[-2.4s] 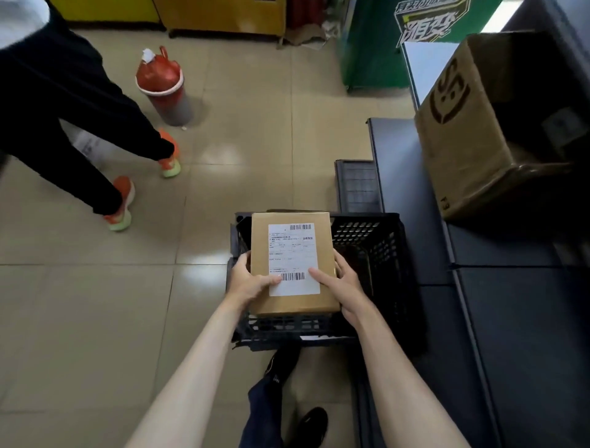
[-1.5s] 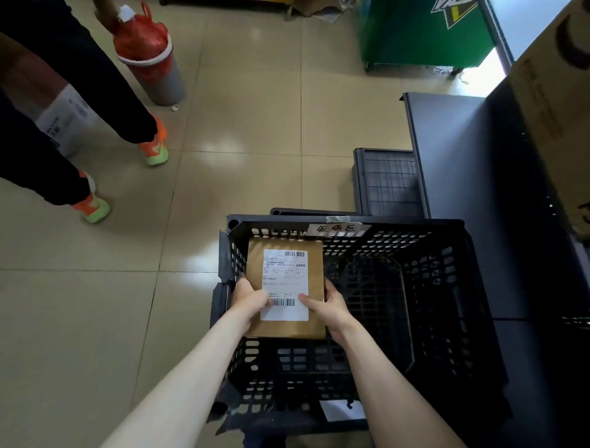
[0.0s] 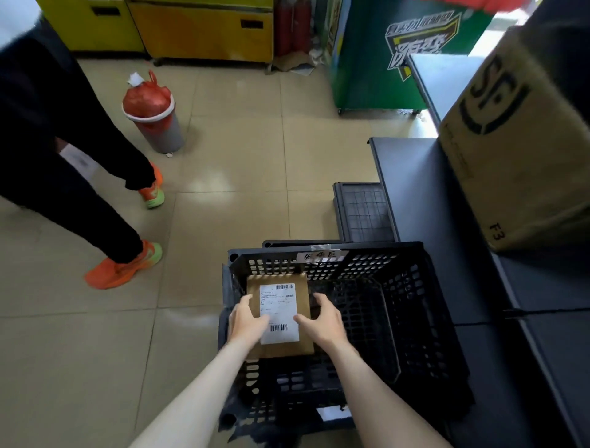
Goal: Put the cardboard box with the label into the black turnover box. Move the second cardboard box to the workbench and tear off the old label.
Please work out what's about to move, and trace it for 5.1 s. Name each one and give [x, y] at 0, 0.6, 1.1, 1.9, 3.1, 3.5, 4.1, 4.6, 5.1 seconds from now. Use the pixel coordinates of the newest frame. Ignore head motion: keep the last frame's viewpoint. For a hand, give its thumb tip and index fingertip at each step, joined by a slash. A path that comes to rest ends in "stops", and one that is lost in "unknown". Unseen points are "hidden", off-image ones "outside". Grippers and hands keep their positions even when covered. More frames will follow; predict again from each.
small cardboard box with label: [279, 315] [310, 407] hidden hidden hidden hidden hidden hidden hidden
left hand: [267, 315]/[251, 294] [407, 255]/[374, 217] unknown
right hand: [295, 314]/[312, 294] [507, 261]/[517, 220] unknown

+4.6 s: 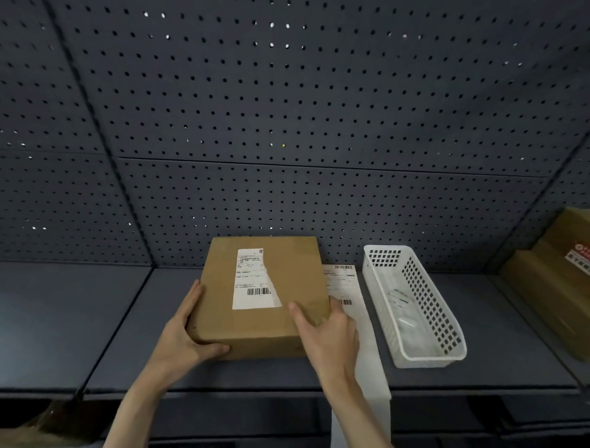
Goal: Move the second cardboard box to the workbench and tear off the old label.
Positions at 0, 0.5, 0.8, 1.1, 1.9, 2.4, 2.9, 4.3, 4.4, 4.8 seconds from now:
flat square cardboard box: [262, 293] [251, 298] [236, 300] stops
torn white shipping label: [253, 280] [244, 286] [238, 284] [238, 284] [230, 279] stops
left hand: [233, 354]/[208, 280] [222, 358]/[203, 290] [208, 317]/[190, 288] [203, 318]/[182, 299] stops
right hand: [291, 299]/[315, 300] [280, 307]/[310, 303] [277, 300]/[298, 284] [231, 305]/[236, 298] [216, 305]/[221, 309] [212, 307]/[215, 312] [214, 305]/[220, 306] [226, 305]/[231, 306] [229, 303]/[232, 306] [236, 293]/[240, 298]

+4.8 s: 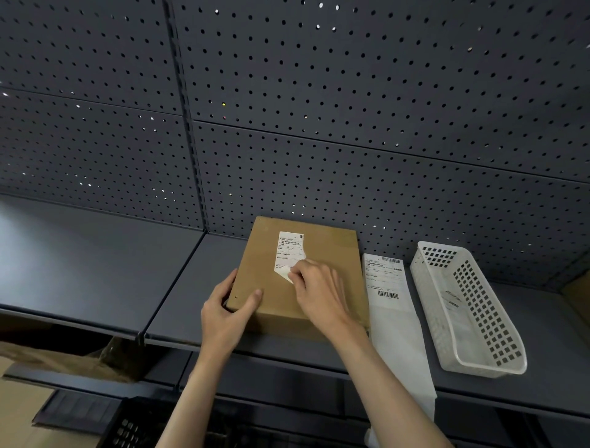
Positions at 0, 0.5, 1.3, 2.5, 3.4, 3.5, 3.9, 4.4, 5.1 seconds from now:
torn white shipping label: [289, 257] [289, 259] [290, 257] [297, 245] [307, 221] [308, 219] [335, 180] [340, 189] [468, 295]
left hand: [259, 292]/[240, 269] [259, 292]/[240, 270] [262, 293]/[242, 270] [263, 292]/[251, 271] stops
right hand: [293, 269]/[295, 275] [295, 266]/[295, 270] [299, 268]/[306, 277] [308, 232]/[311, 238] [325, 205]/[327, 210] [327, 203]/[329, 209] [354, 174]/[354, 172] [352, 193]/[350, 196] [473, 299]/[479, 308]

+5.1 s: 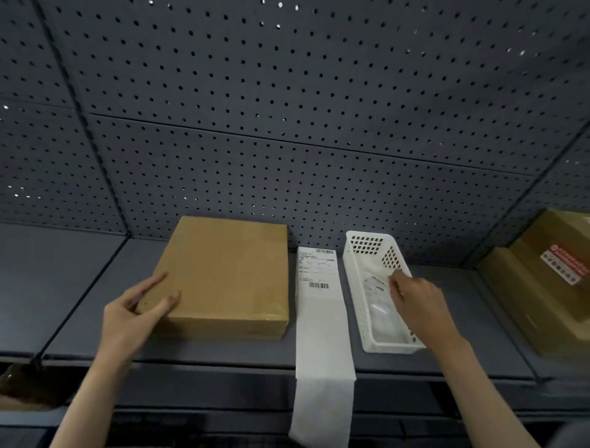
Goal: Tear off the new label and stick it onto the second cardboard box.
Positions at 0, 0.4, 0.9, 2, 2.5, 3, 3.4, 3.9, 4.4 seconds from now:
torn white shipping label: [390, 280] [380, 286] [379, 295] [386, 308] [386, 308] [386, 308] hidden hidden hidden
whole white shipping label: [317, 269] [317, 269] [317, 269] [317, 269] [323, 269] [329, 268] [337, 266] stops
long strip of label backing paper: [324, 342] [324, 342] [324, 342] [324, 342] [334, 359] [332, 354] [337, 352] [350, 348] [346, 348]
left hand: [182, 296]/[173, 272] [184, 298]/[174, 274] [187, 295]/[177, 273] [269, 314]/[270, 311] [320, 357]/[329, 357] [324, 303]/[328, 296] [326, 305]/[332, 316] [339, 313]/[352, 305] [335, 310]/[347, 304]
right hand: [395, 283]/[399, 291] [393, 293]/[390, 296] [375, 314]/[387, 317] [312, 299]/[318, 292] [316, 293]/[323, 300] [325, 302]/[322, 300] [333, 312]/[328, 292] [330, 308]/[326, 294] [331, 307]/[327, 299]

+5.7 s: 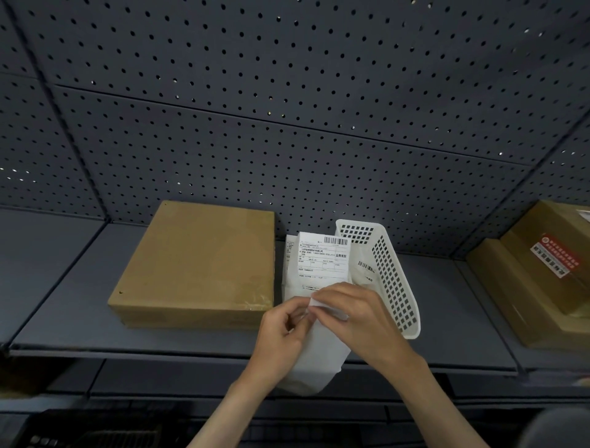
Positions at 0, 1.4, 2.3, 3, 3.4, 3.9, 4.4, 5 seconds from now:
whole white shipping label: [324, 264] [323, 262] [330, 270] [367, 256] [388, 239] [398, 223] [330, 237] [246, 245]
long strip of label backing paper: [321, 345] [315, 339] [328, 336] [324, 335] [320, 336] [321, 353] [313, 302] [313, 302]
left hand: [315, 310]/[326, 306] [308, 306]/[318, 299] [308, 331]/[310, 323] [300, 357]/[299, 350] [293, 369]/[292, 363] [295, 413]/[299, 413] [240, 363]/[260, 357] [228, 229]/[248, 242]
right hand: [314, 306]/[313, 295] [318, 300]/[315, 293] [355, 263]/[350, 270] [390, 217]/[384, 223] [420, 193]/[411, 199] [418, 190]/[410, 193] [355, 204]/[349, 207] [248, 265]/[245, 273]

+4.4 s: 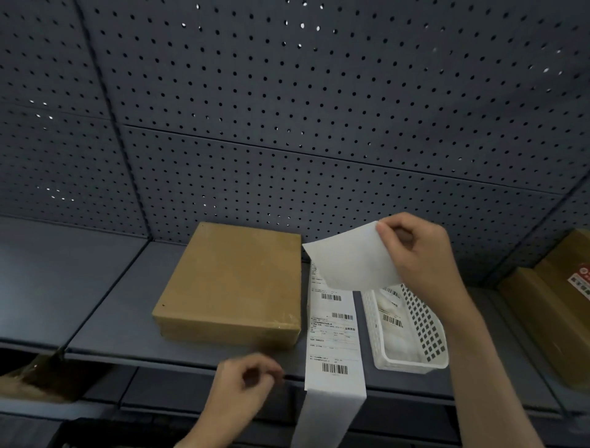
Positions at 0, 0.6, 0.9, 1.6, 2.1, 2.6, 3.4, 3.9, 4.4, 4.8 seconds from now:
whole white shipping label: [355, 259] [276, 264] [261, 270] [236, 263] [240, 257] [237, 259] [239, 264] [240, 265] [244, 267] [247, 266]
left hand: [266, 379]/[286, 374] [259, 249]/[277, 261] [250, 256]/[250, 271] [226, 235]/[228, 257] [218, 247]/[219, 257] [212, 243]/[215, 253] [225, 249]/[211, 260] [222, 249]/[210, 259] [239, 251]/[243, 234] [236, 248]/[240, 234]
right hand: [379, 228]/[373, 231] [278, 283]/[275, 290] [237, 318]/[261, 304] [259, 257]/[253, 262] [264, 249]/[262, 270] [265, 245]/[266, 260] [267, 250]/[267, 267] [278, 256]/[276, 268] [248, 250]/[247, 234] [258, 249]/[258, 234]

